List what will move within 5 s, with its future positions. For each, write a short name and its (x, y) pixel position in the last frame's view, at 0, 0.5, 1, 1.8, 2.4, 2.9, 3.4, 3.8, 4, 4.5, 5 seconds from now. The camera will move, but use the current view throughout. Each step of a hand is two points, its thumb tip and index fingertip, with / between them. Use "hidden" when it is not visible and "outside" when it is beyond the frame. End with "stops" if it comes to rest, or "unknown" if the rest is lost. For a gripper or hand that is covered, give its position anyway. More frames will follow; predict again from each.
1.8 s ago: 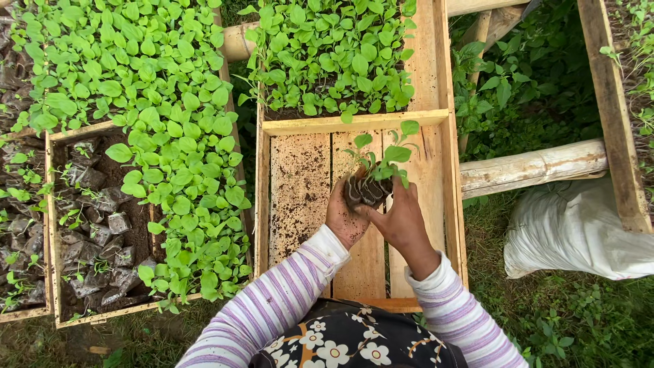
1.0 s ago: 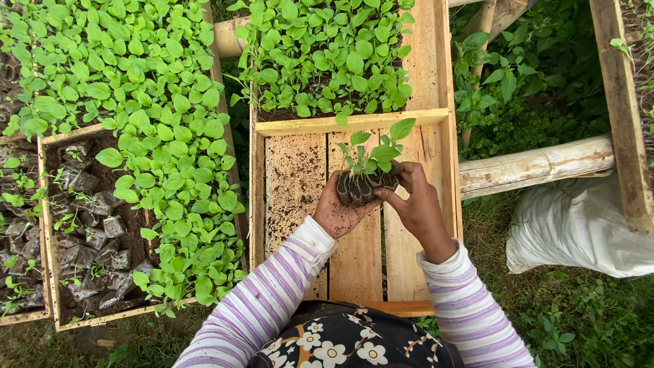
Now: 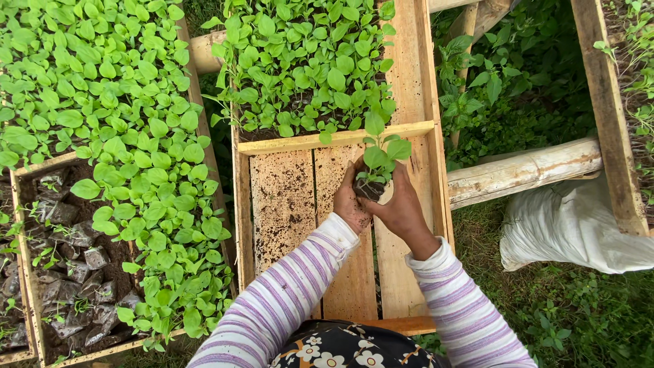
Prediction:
bunch of seedlings in soil plugs: (373, 174) (422, 38) (390, 3) (388, 3) hidden hidden hidden hidden hidden hidden hidden
bunch of seedlings in soil plugs: hidden hidden hidden hidden hidden hidden hidden hidden hidden (148, 296) (74, 315)
left hand: (353, 168)/(368, 160) (343, 195)/(336, 178) (346, 200)/(335, 174) (346, 197)/(335, 175) (330, 222)/(337, 214) (23, 357)/(27, 339) outside outside outside/(65, 354) (102, 315)/(123, 291) (53, 316)/(104, 300)
right hand: (362, 204)/(385, 161) (412, 73)/(440, 26) (390, 35)/outside (407, 32)/outside (413, 201)/(411, 196) (126, 288)/(123, 270) (166, 318)/(180, 281) (171, 310)/(185, 286) (152, 326)/(159, 290) (116, 303)/(158, 268) (68, 326)/(85, 312)

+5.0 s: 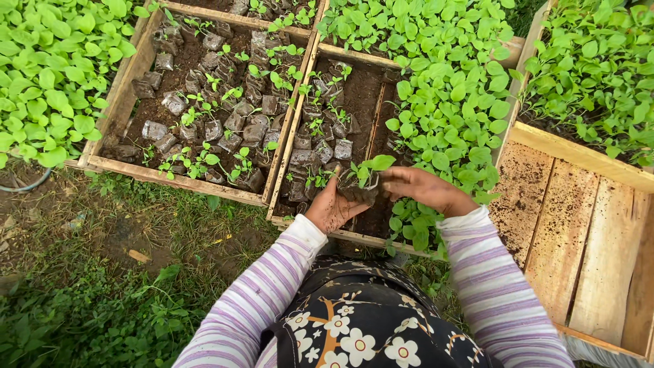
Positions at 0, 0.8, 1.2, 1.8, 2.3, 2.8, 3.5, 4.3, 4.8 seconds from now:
bunch of seedlings in soil plugs: (360, 184) (365, 192) (370, 173) (380, 169) (366, 164) (297, 193) (286, 192) (328, 182) (292, 188)
left hand: (339, 176)/(362, 187) (347, 188)/(338, 191) (372, 181)/(346, 163) (373, 173)/(350, 166) (337, 168)/(339, 165) (287, 186)/(298, 191) (282, 187)/(291, 191) (323, 171)/(337, 174) (284, 181)/(302, 181)
right hand: (387, 189)/(379, 186) (359, 211)/(377, 186) (371, 188)/(377, 167) (372, 177)/(383, 160) (356, 184)/(362, 161) (356, 145)/(357, 124) (357, 162)/(360, 131) (340, 190)/(341, 168) (338, 239)/(333, 237)

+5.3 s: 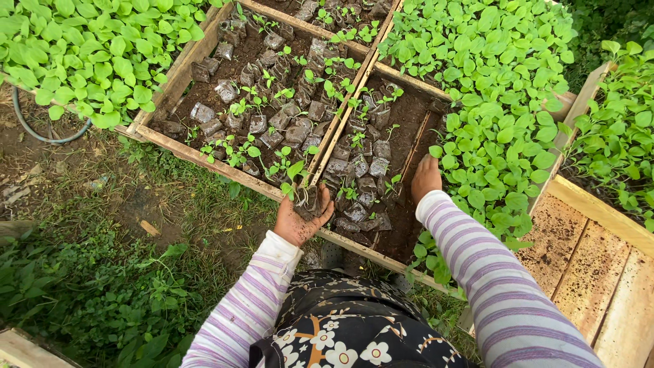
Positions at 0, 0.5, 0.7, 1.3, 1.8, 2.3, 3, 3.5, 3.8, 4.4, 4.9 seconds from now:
bunch of seedlings in soil plugs: (305, 195) (296, 193) (315, 190) (375, 186) (397, 188) (361, 218) (334, 205) (362, 207) (362, 202) stops
left hand: (298, 189)/(320, 190) (293, 192)/(310, 192) (310, 185)/(332, 185) (373, 175)/(393, 185) (387, 174)/(409, 191) (349, 210)/(362, 216) (326, 201)/(345, 204) (363, 198)/(375, 208) (350, 193)/(365, 203) (349, 187)/(367, 199) (347, 189)/(363, 193)
right hand: (417, 184)/(422, 171) (414, 181)/(421, 171) (416, 185)/(419, 179) (409, 225)/(395, 210) (430, 215)/(433, 204) (374, 246)/(387, 231) (388, 225)/(405, 201) (368, 230)/(381, 202) (368, 227)/(379, 195) (371, 217)/(365, 220) (364, 201)/(360, 196)

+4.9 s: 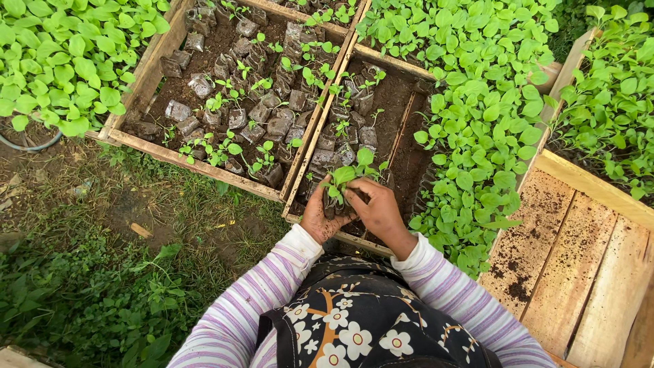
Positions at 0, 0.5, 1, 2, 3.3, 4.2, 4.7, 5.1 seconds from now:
bunch of seedlings in soil plugs: (343, 191) (299, 177) (290, 186) (400, 183) (387, 193) (407, 189) (423, 184) (418, 189)
left hand: (331, 181)/(348, 183) (282, 174)/(305, 178) (280, 183)/(299, 186) (383, 168)/(400, 181) (383, 184)/(393, 188) (394, 182)/(409, 186) (418, 176)/(434, 185) (406, 177)/(419, 185)
right hand: (348, 193)/(344, 188) (415, 159)/(416, 141) (406, 148)/(407, 149) (431, 223)/(422, 209) (395, 212)/(396, 199) (442, 246)/(441, 242) (452, 236)/(474, 208) (432, 227)/(453, 193)

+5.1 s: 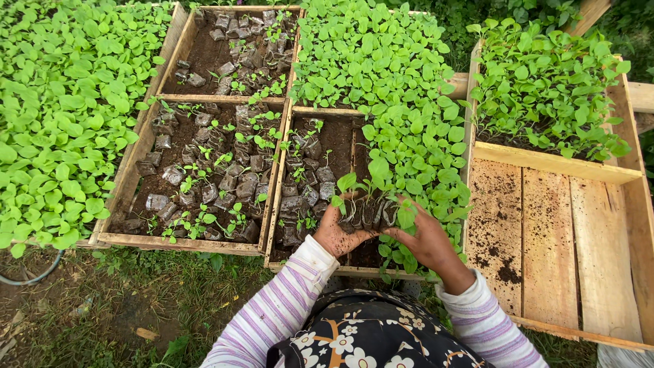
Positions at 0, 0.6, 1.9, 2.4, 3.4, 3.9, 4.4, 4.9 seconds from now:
bunch of seedlings in soil plugs: (368, 205) (359, 205) (377, 195) (450, 191) (633, 223) (629, 208) (640, 116) (593, 119)
left hand: (355, 199)/(371, 202) (352, 201)/(369, 202) (357, 197)/(376, 200) (427, 196)/(443, 197) (623, 203)/(637, 210) (600, 193)/(615, 198) (558, 224)/(544, 206) (561, 225)/(557, 201)
right hand: (388, 233)/(397, 200) (383, 227)/(391, 200) (383, 226)/(406, 194) (441, 222)/(485, 183) (627, 251)/outside (630, 233)/(644, 207) (632, 131)/(647, 111) (593, 141)/(600, 109)

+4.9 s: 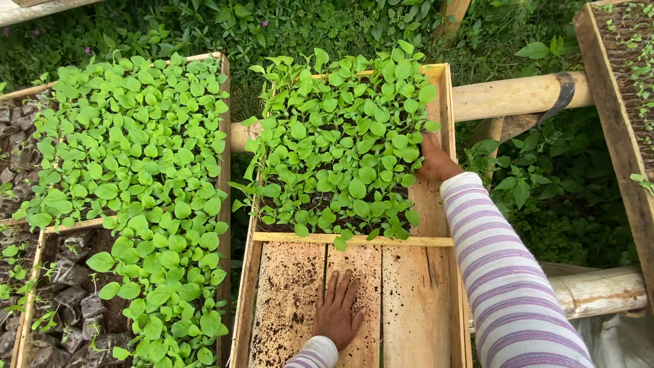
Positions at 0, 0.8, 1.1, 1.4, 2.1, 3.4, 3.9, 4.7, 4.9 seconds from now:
left hand: (367, 312)/(358, 283) (366, 313)/(358, 284) (365, 312)/(359, 282) (343, 334)/(343, 336) outside outside outside outside outside
right hand: (416, 180)/(421, 136) (425, 178)/(449, 145) (433, 294)/(433, 280) outside outside (160, 287)/(158, 261) (127, 321)/(116, 302) outside outside

